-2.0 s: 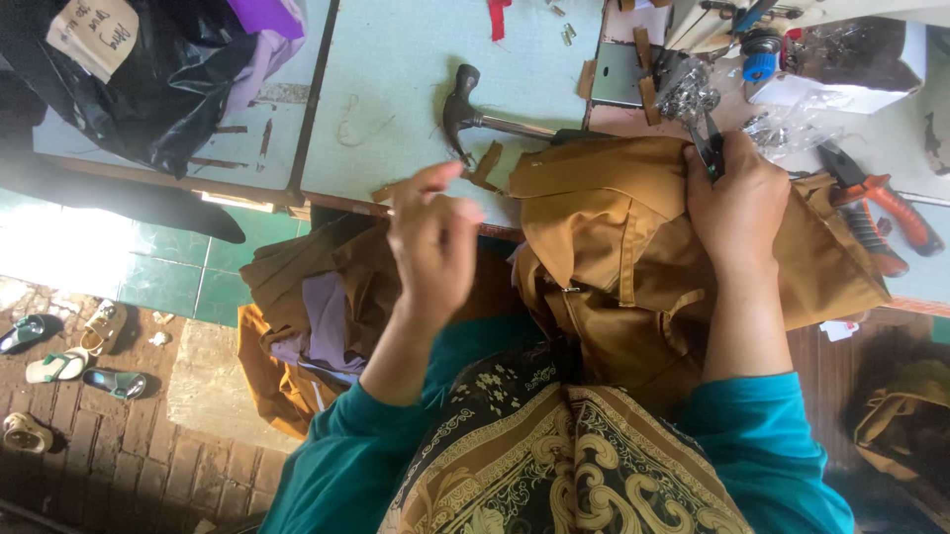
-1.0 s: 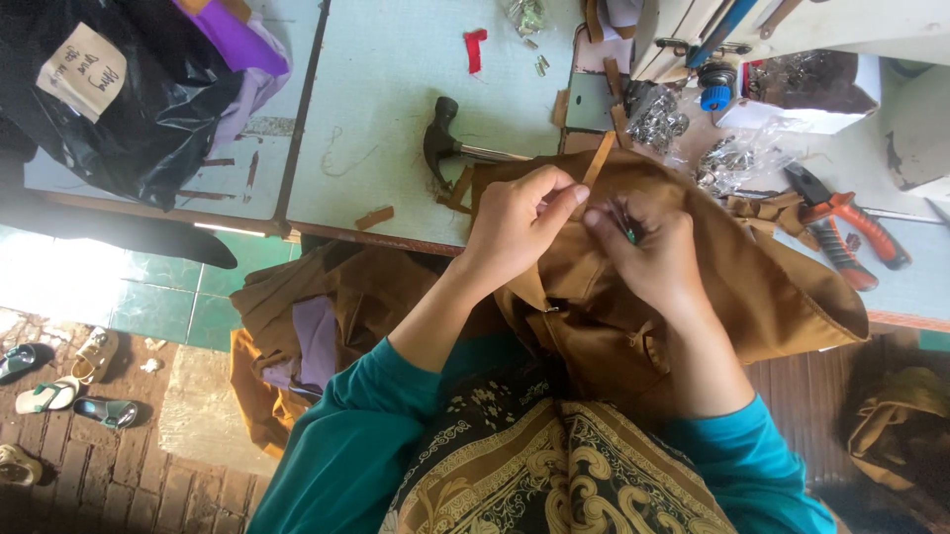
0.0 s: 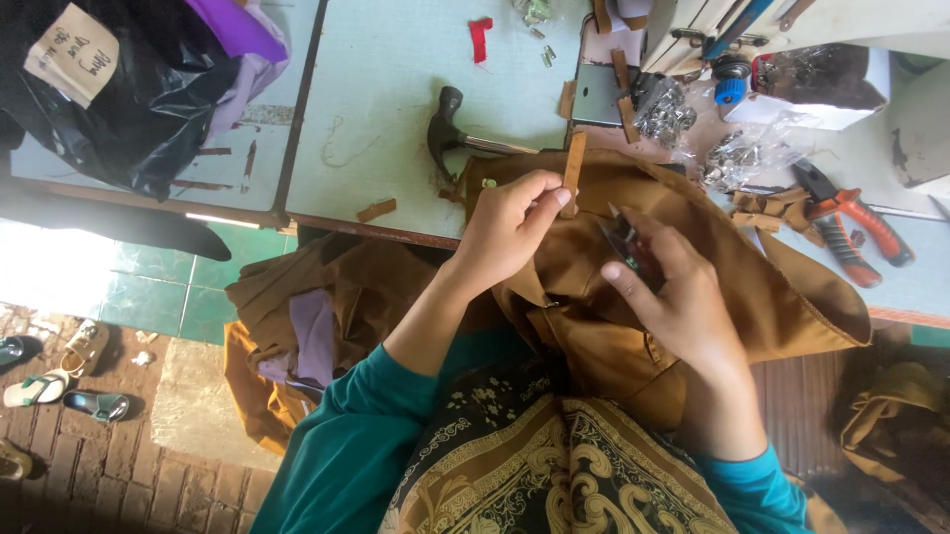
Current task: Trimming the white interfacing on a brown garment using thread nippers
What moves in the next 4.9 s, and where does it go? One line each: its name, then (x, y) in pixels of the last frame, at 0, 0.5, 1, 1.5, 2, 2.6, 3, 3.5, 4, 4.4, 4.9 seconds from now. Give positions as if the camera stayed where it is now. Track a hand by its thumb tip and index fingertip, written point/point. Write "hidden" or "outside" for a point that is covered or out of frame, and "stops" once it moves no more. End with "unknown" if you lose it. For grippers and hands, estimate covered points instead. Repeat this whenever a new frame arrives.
brown garment with white interfacing: (661, 274) (664, 272) (655, 277) (658, 276) (655, 275) (643, 287) (648, 282) (652, 287) (657, 289) (630, 280) (619, 279)
green-handled thread nippers: (623, 243) (567, 287) (599, 252) (628, 238) (578, 242) (677, 167) (619, 247) (758, 221) (621, 234) (588, 223) (595, 250)
left hand: (564, 195)/(568, 195) (554, 187)/(549, 187) (521, 173)/(524, 196) (555, 178)/(548, 186) (544, 178)/(543, 183) (557, 183)/(556, 175) (543, 225)/(537, 204) (564, 196)/(556, 196) (540, 196)/(514, 221) (558, 202)/(545, 184) (552, 186)/(539, 191)
right hand: (601, 265)/(625, 223) (575, 297)/(560, 277) (613, 225)/(573, 239) (635, 232)/(618, 211) (584, 239)/(579, 220) (632, 153)/(635, 159) (609, 264)/(614, 261) (722, 213)/(736, 230) (598, 246)/(587, 229) (546, 247)/(551, 229) (557, 260)/(563, 262)

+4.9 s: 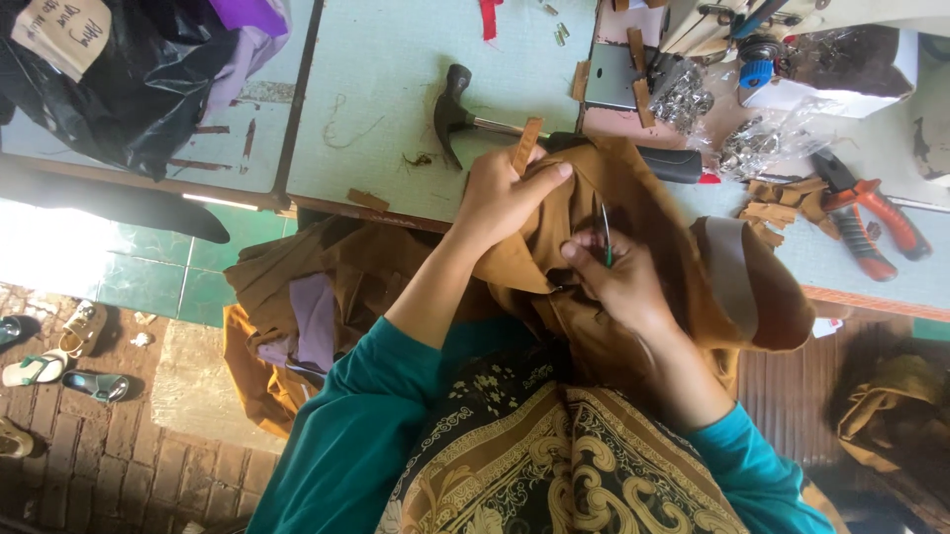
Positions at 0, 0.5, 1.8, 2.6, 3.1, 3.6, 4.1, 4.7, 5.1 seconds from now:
brown garment with white interfacing: (631, 267) (627, 262) (562, 267) (584, 240) (598, 254) (566, 270) (560, 249) (546, 250) (548, 258)
green-handled thread nippers: (606, 237) (595, 206) (736, 247) (776, 165) (781, 213) (743, 237) (701, 181) (651, 219) (671, 179)
left hand: (564, 170)/(550, 174) (559, 166)/(545, 171) (423, 192)/(406, 184) (511, 247)/(503, 261) (553, 188)/(545, 158) (435, 186)/(399, 177) (588, 217)/(597, 186) (559, 219)/(564, 211) (569, 237)/(559, 248)
right hand: (566, 246)/(572, 249) (561, 214)/(562, 217) (678, 275)/(694, 206) (739, 168)/(772, 192) (734, 188)/(754, 212) (725, 250)/(704, 235) (658, 196)/(704, 196) (624, 226)/(639, 185) (674, 187)/(671, 165)

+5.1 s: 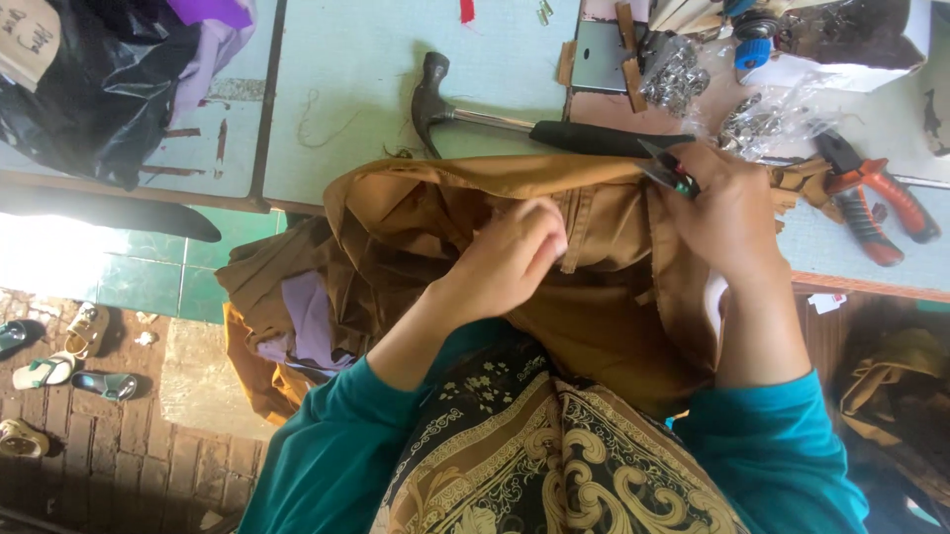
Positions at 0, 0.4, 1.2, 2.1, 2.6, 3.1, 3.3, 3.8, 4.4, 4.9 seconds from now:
brown garment with white interfacing: (542, 260) (544, 259) (544, 286) (532, 288) (531, 285) (553, 297) (552, 276) (486, 257) (477, 244) (481, 236)
green-handled thread nippers: (669, 172) (676, 169) (663, 267) (665, 256) (747, 215) (779, 219) (689, 271) (644, 256) (615, 301) (586, 280)
left hand: (563, 239)/(552, 251) (637, 246)/(624, 254) (504, 231)/(531, 170) (477, 210)/(499, 188) (570, 337)/(632, 256) (561, 223)/(560, 225) (495, 161)/(506, 156) (367, 115)/(364, 73) (554, 204)/(470, 126) (537, 163)/(458, 93)
right hand: (672, 180)/(668, 157) (653, 173)/(665, 177) (633, 294)/(622, 245) (635, 268)/(642, 235) (723, 218)/(755, 176) (746, 215)/(774, 181) (637, 298)/(663, 219) (625, 249)/(631, 238) (574, 295)/(600, 276) (554, 278)/(570, 251)

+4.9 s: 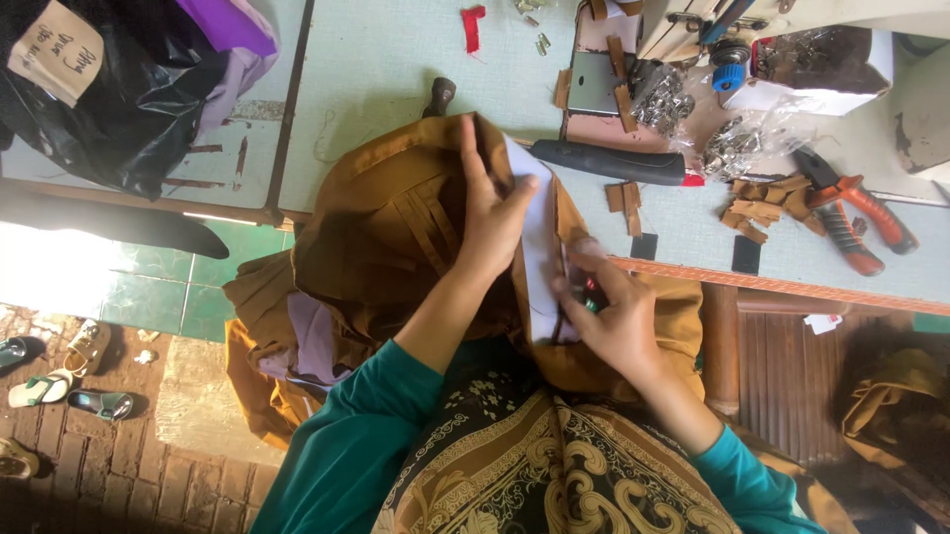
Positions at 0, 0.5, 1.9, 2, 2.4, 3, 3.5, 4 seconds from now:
green-handled thread nippers: (582, 286) (566, 201) (556, 238) (555, 238) (573, 227) (585, 279) (567, 255) (592, 255)
left hand: (535, 178)/(462, 114) (516, 266)/(541, 234) (503, 223)/(504, 216) (462, 211)/(467, 207) (536, 277)/(547, 256) (543, 252)/(537, 249) (492, 208)/(491, 211) (525, 341)/(532, 291)
right hand: (552, 285)/(566, 259) (560, 210)/(577, 206) (555, 250)/(562, 237) (556, 249)/(562, 233) (572, 220)/(567, 225) (573, 300)/(592, 269) (566, 271)/(589, 254) (585, 281)/(606, 245)

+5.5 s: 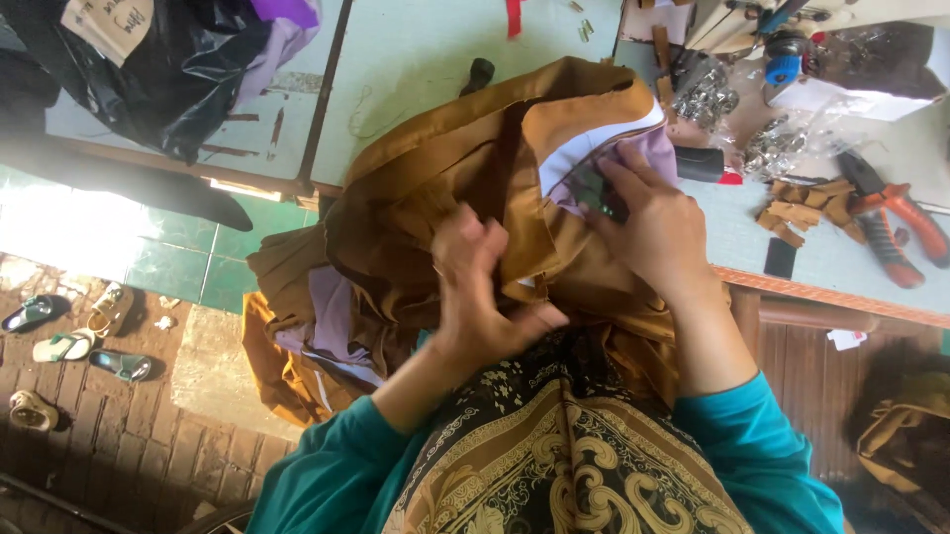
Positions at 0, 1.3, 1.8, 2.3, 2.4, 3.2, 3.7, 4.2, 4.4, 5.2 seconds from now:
brown garment with white interfacing: (520, 208) (512, 213) (508, 209) (505, 215) (505, 216) (518, 214) (530, 213) (537, 218) (530, 219) (523, 215)
green-handled thread nippers: (597, 194) (590, 176) (525, 242) (499, 230) (503, 227) (618, 190) (640, 193) (632, 184) (633, 184) (662, 176)
left hand: (565, 317)/(499, 227) (491, 235)/(493, 221) (470, 219)/(467, 225) (478, 219)/(464, 226) (467, 213)/(458, 225) (467, 188)/(459, 193) (618, 122)/(592, 128) (434, 154)/(436, 152) (458, 164)/(451, 155) (603, 156)/(596, 153)
right hand: (589, 213)/(603, 168) (587, 197)/(605, 159) (516, 261)/(533, 229) (501, 248)/(516, 230) (506, 245)/(521, 230) (606, 202)/(633, 185) (619, 197)/(644, 179) (611, 194)/(636, 180) (613, 190)/(639, 177) (647, 179)/(660, 165)

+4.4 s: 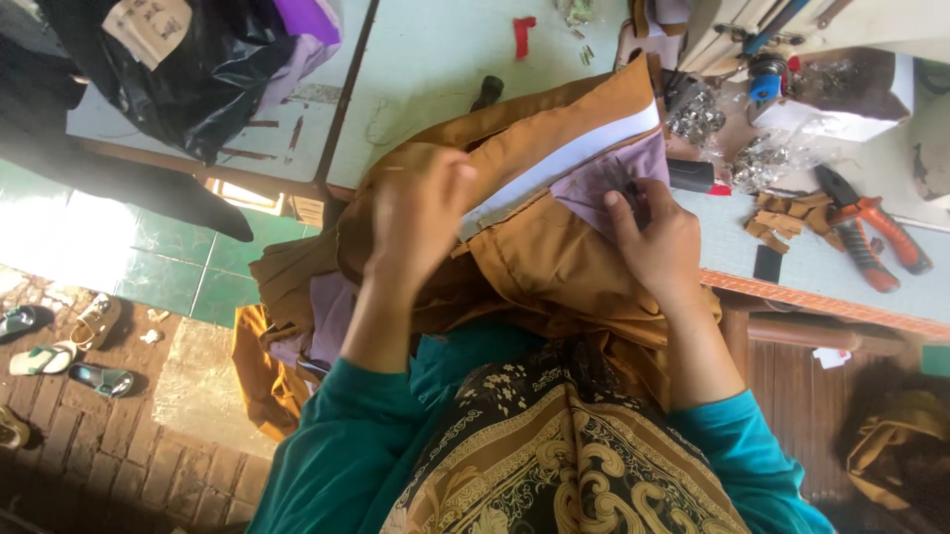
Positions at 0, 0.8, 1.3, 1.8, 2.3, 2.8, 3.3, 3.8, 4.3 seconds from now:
green-handled thread nippers: (629, 193) (655, 186) (631, 188) (665, 184) (653, 190) (641, 196) (630, 202) (610, 211) (617, 205)
left hand: (471, 167)/(464, 160) (602, 169)/(595, 165) (609, 162)/(603, 160) (560, 157)/(562, 152) (564, 246)/(556, 245) (580, 196)/(575, 199) (577, 193)/(567, 188) (573, 185)/(571, 184) (543, 164)/(547, 164)
right hand: (611, 198)/(634, 187) (642, 188)/(653, 177) (625, 206)/(654, 202) (651, 195)/(672, 190) (640, 189)/(631, 194) (640, 188)/(631, 193) (616, 208)/(637, 194) (601, 222)/(627, 216) (598, 212)/(624, 203)

